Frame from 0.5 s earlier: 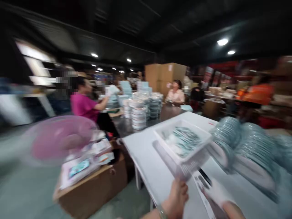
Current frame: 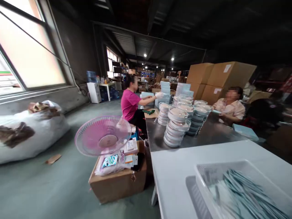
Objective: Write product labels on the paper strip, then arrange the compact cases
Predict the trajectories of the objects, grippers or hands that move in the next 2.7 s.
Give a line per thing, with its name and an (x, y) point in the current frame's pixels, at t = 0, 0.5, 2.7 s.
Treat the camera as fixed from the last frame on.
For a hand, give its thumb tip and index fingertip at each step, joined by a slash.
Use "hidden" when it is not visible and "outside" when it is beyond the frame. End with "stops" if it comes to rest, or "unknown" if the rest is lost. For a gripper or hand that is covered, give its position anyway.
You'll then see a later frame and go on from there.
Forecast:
white paper label strip with handwriting: hidden outside (101, 83)
black marker pen: hidden (33, 150) (106, 79)

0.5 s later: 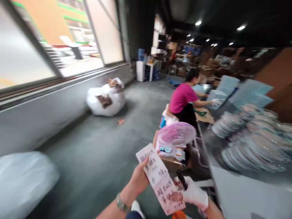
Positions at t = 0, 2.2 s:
white paper label strip with handwriting: (160, 179) (159, 77)
black marker pen: (182, 179) (163, 73)
left hand: (152, 158)/(158, 155) (156, 74)/(158, 76)
right hand: (163, 195)/(169, 188) (160, 73)/(161, 74)

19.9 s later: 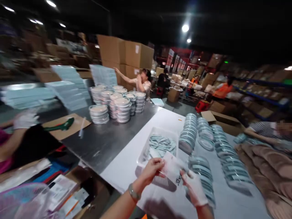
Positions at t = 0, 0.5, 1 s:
white paper label strip with handwriting: (173, 168) (206, 186) (179, 181)
left hand: (168, 163)/(164, 167) (202, 176)/(195, 179) (177, 181)/(171, 180)
right hand: (181, 172)/(179, 175) (213, 188)/(207, 187) (182, 176)/(178, 176)

